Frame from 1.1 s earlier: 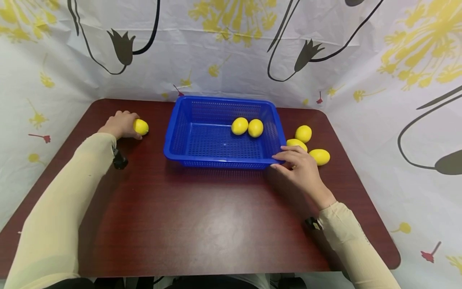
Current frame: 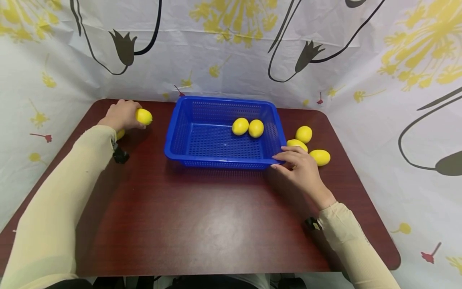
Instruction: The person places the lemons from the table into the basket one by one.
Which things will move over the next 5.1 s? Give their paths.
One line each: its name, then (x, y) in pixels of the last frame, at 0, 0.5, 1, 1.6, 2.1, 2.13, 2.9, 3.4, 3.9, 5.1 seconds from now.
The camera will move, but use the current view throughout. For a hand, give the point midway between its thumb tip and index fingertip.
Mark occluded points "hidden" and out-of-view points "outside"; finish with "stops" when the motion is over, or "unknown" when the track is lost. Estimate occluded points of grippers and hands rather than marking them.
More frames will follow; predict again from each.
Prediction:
yellow lemon: (143, 116) (146, 102) (152, 91) (162, 85) (179, 91) (180, 91) (209, 101) (219, 108) (224, 116) (228, 122)
left hand: (147, 117) (151, 104) (157, 92) (166, 86) (183, 93) (185, 93) (210, 106) (220, 114) (227, 118) (233, 124)

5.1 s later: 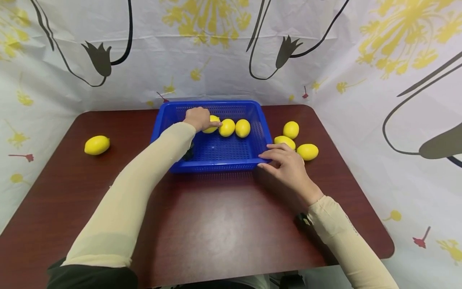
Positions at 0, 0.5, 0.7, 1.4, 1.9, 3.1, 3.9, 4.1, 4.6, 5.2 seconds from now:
left hand: (217, 126) (216, 129) (216, 128) (213, 126) (212, 121) (184, 104) (136, 108) (128, 114) (114, 131) (104, 140)

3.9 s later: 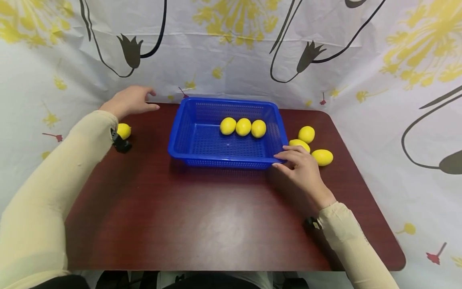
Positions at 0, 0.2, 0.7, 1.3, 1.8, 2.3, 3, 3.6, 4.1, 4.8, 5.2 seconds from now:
yellow lemon: (122, 131) (122, 131) (122, 131) (121, 130) (120, 131) (119, 130) (123, 129) (129, 118) (133, 110) (151, 102) (165, 97)
left hand: (162, 101) (154, 106) (139, 121) (129, 129) (124, 132) (122, 134) (127, 131) (133, 120) (138, 113) (155, 105) (169, 100)

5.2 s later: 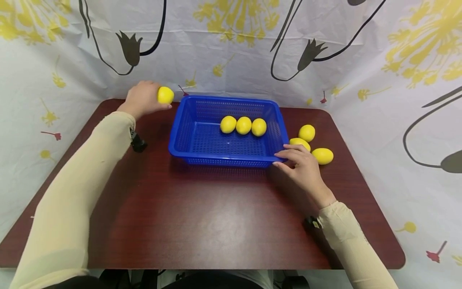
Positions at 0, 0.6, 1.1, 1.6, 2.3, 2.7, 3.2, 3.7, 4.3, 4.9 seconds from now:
yellow lemon: (165, 96) (189, 93) (205, 97) (213, 107) (219, 112) (219, 115) (219, 116) (218, 117) (217, 121) (217, 122)
left hand: (169, 99) (193, 96) (208, 99) (216, 110) (221, 115) (221, 119) (220, 116) (220, 115) (219, 121) (218, 119)

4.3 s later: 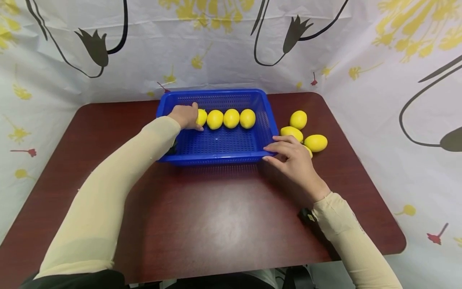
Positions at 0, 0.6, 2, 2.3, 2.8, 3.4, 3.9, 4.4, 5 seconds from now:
left hand: (202, 117) (202, 116) (172, 110) (167, 117) (164, 141) (160, 158) stops
right hand: (269, 154) (269, 154) (268, 154) (268, 154) (268, 155) (267, 155) (268, 150) (284, 137) (297, 146)

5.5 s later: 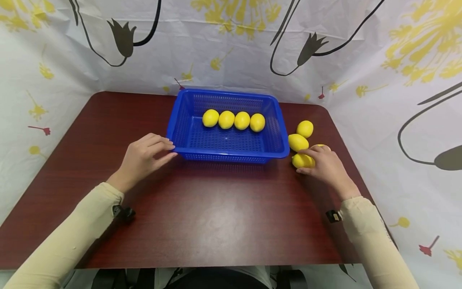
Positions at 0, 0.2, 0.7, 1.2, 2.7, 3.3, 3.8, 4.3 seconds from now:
yellow lemon: (303, 161) (302, 162) (302, 163) (301, 164) (302, 165) (307, 159) (318, 139) (307, 128)
right hand: (303, 162) (303, 163) (304, 163) (304, 164) (304, 167) (309, 160) (317, 143) (306, 131)

